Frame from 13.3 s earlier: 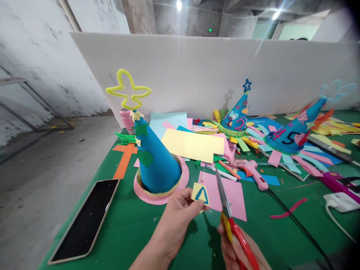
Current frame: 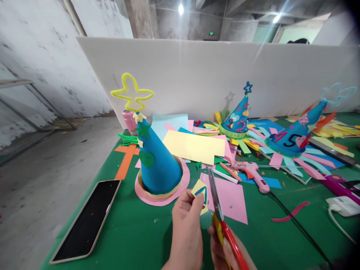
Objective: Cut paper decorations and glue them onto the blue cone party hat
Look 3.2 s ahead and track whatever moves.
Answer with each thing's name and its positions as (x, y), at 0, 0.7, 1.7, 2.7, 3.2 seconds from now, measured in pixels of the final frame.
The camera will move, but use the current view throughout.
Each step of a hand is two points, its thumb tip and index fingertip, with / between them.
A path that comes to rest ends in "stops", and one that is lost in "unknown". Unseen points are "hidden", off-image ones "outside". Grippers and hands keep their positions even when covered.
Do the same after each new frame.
red and yellow scissors: (220, 218) (238, 196) (216, 229) stops
yellow paper with blue triangle: (200, 193) (211, 214) (195, 183) (198, 188) (199, 188)
left hand: (203, 194)/(201, 199) (207, 211)/(208, 215) (192, 180)/(191, 187) (198, 185)/(196, 192) (199, 186)/(196, 194)
right hand: (222, 235)/(212, 231) (218, 209)/(223, 201) (211, 230)/(206, 244) (221, 229)/(210, 239) (213, 231)/(209, 245)

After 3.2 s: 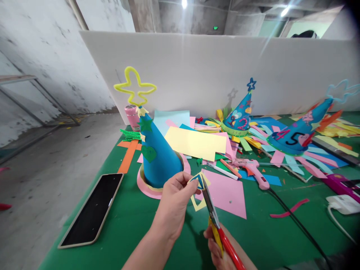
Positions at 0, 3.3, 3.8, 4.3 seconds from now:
red and yellow scissors: (215, 221) hidden hidden (225, 210)

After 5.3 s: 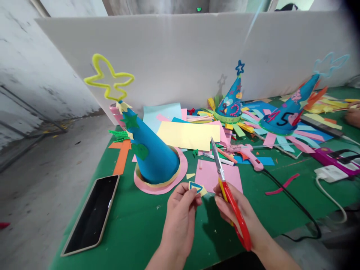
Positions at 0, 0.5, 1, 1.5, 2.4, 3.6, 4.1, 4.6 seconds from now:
red and yellow scissors: (223, 181) (224, 200) (220, 203) (216, 206) (216, 205) (216, 205) (227, 195) (232, 176)
yellow paper with blue triangle: (195, 187) (186, 181) (190, 178) (191, 179) (191, 178) (192, 178) (195, 180) (204, 187)
left hand: (197, 187)/(195, 192) (187, 180)/(186, 184) (189, 177)/(186, 185) (190, 178)/(186, 186) (192, 177)/(188, 184) (194, 177)/(191, 185) (196, 179)/(193, 184) (206, 187)/(203, 191)
right hand: (214, 195)/(216, 193) (229, 218)/(220, 204) unknown

